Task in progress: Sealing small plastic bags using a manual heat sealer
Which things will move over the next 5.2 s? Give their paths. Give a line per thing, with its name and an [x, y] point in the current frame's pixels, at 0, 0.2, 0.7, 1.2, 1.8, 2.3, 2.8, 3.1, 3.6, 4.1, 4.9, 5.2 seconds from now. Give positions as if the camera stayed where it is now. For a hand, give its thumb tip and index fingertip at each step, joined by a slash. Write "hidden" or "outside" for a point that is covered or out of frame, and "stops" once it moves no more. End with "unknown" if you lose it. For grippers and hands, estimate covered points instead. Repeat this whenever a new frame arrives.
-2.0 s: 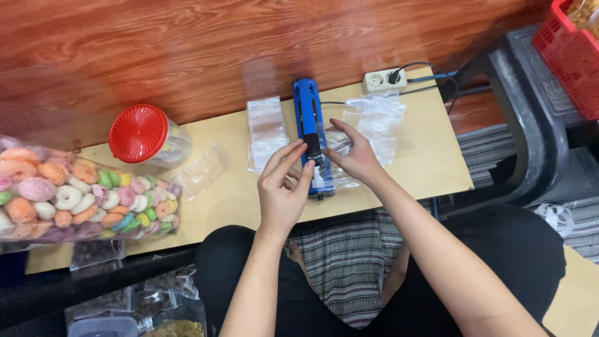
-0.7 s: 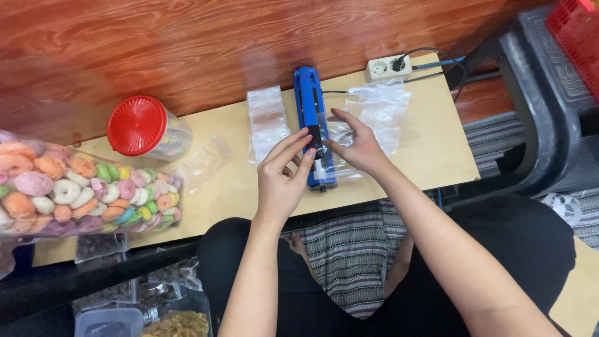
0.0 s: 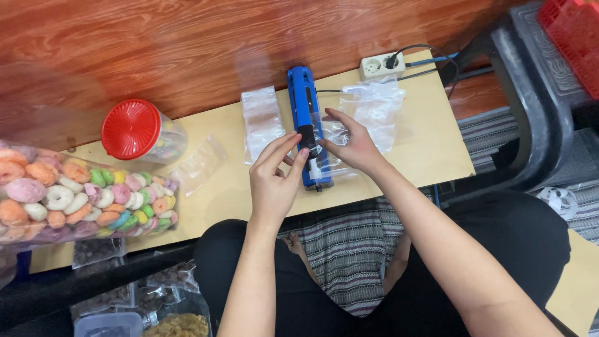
left hand: [307, 151]/[301, 136] [307, 151]/[302, 137] [309, 152]/[306, 138] [308, 153]/[309, 139] [308, 153]/[309, 139] [309, 153]/[309, 140] [314, 157]/[310, 141] [314, 157]/[310, 142] [314, 159]/[310, 145] [311, 162]/[315, 141] [307, 154]/[311, 136] [309, 159]/[312, 136]
right hand: [320, 144]/[324, 110] [320, 144]/[325, 110] [319, 143]/[322, 109] [320, 143]/[318, 121] stops

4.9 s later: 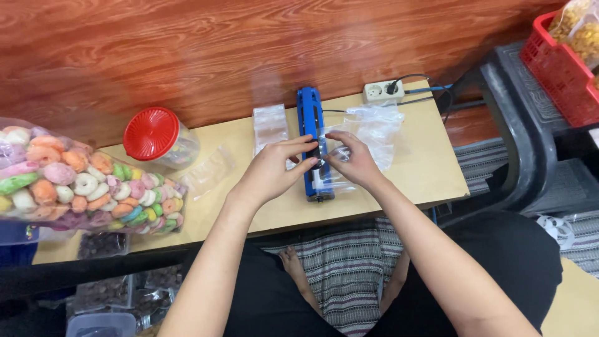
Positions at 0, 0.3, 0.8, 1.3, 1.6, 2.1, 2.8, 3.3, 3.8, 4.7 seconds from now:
small clear plastic zip bag: [338, 159] [338, 159] [339, 159] [337, 158] [337, 160] [338, 159] [338, 157] [338, 158] [339, 157] [363, 143]
left hand: [312, 161]/[317, 146] [313, 165]/[317, 145] [313, 168]/[317, 148] [312, 177]/[319, 157] [313, 182]/[320, 164] [314, 187]/[321, 169] [315, 188]/[320, 173] [319, 186]/[321, 173] [320, 177]/[326, 159] [312, 166]/[311, 161]
right hand: [326, 158]/[325, 135] [324, 158]/[323, 134] [325, 158]/[324, 135] [324, 157]/[324, 134] [325, 157]/[324, 135] [325, 157]/[324, 134] [339, 139]/[335, 128] [337, 144]/[334, 132] [336, 150]/[332, 136] [374, 129]/[374, 104]

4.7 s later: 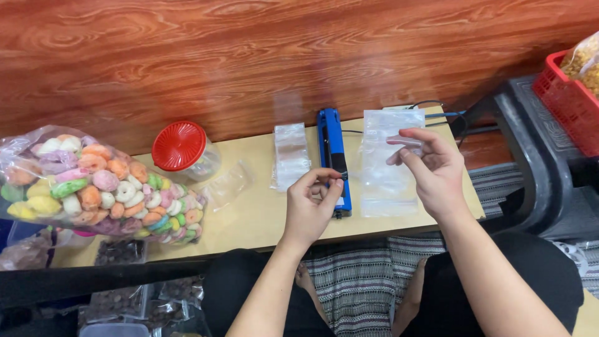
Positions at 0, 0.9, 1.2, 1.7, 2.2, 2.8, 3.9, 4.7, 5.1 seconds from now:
small clear plastic zip bag: [390, 164] [387, 187] [388, 196] [373, 209] [375, 211] [375, 207] [397, 197] [401, 205] [404, 200]
left hand: [339, 183]/[339, 178] [360, 209]/[360, 213] [363, 203]/[367, 210] [358, 187]/[366, 193] [363, 191]/[364, 207] [366, 189]/[362, 203] [390, 207]/[379, 225] [379, 190]/[380, 183] [391, 207]/[385, 201]
right hand: [401, 151]/[402, 129] [395, 157]/[408, 121] [389, 167]/[393, 130] [373, 193]/[369, 189] [374, 178]/[367, 182] [380, 158]/[383, 175] [397, 146]/[404, 163] [385, 162]/[392, 174] [392, 154]/[398, 166]

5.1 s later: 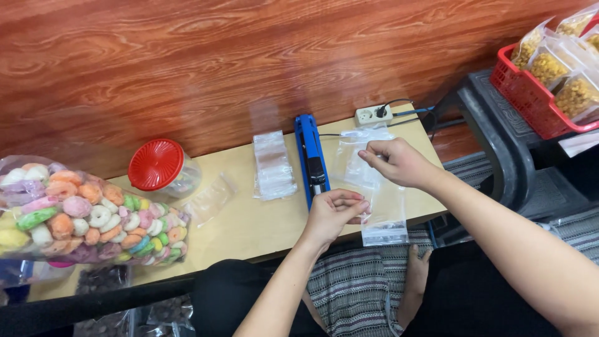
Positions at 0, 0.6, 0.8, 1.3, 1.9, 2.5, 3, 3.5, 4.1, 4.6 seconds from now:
small clear plastic zip bag: [382, 197] [379, 203] [374, 199] [371, 193] [367, 193] [367, 198] [362, 193] [358, 180] [363, 176] [362, 169]
left hand: [369, 204]/[364, 199] [364, 216]/[363, 227] [362, 204]/[361, 217] [373, 194]/[363, 201] [365, 192]/[361, 199] [364, 194]/[359, 200] [356, 195]/[355, 201] [361, 195]/[362, 204] [355, 193]/[353, 205] [359, 193]/[357, 204]
right hand: [365, 153]/[372, 164] [381, 143]/[379, 133] [370, 190]/[372, 188] [368, 209]/[359, 197] [371, 208]/[358, 193] [371, 206]/[357, 189] [360, 207]/[348, 192] [366, 200]/[364, 204] [371, 187]/[382, 190] [370, 201]/[361, 192]

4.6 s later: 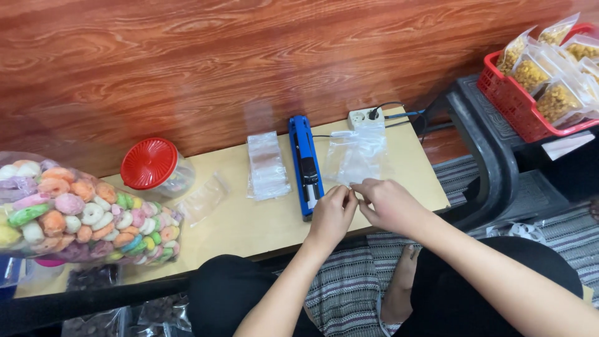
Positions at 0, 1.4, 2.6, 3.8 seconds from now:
small clear plastic zip bag: [354, 170] [355, 199] [353, 206] [350, 208]
left hand: [350, 193]/[348, 204] [327, 173]/[356, 169] [358, 184]/[366, 181] [353, 187]/[366, 194]
right hand: [361, 202]/[352, 193] [363, 256]/[345, 207] [344, 241]/[344, 200] [347, 251]/[341, 206]

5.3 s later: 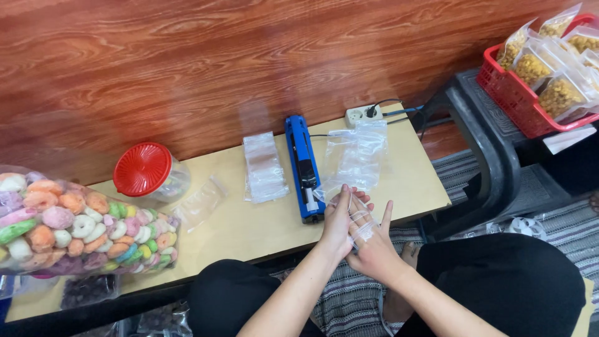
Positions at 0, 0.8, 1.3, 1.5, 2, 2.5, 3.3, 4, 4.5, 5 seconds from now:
small clear plastic zip bag: [353, 212] [351, 208] [348, 201] [350, 207] [352, 211] [347, 206] [369, 205] [364, 204] [368, 224] [362, 196]
left hand: [346, 185]/[356, 192] [321, 181]/[353, 182] [319, 182]/[354, 177] [320, 182]/[363, 180] [352, 180]/[361, 187] [339, 177]/[353, 180] [385, 218]/[373, 212] [377, 213]/[369, 207] [379, 217]/[378, 207] [368, 201]/[365, 214]
right hand: [344, 245]/[339, 204] [337, 246]/[335, 204] [340, 248]/[336, 204] [342, 249]/[339, 207] [335, 254]/[340, 205] [361, 261]/[345, 224] [354, 225]/[384, 185] [351, 219]/[369, 183] [380, 188]/[382, 181] [374, 187]/[369, 188]

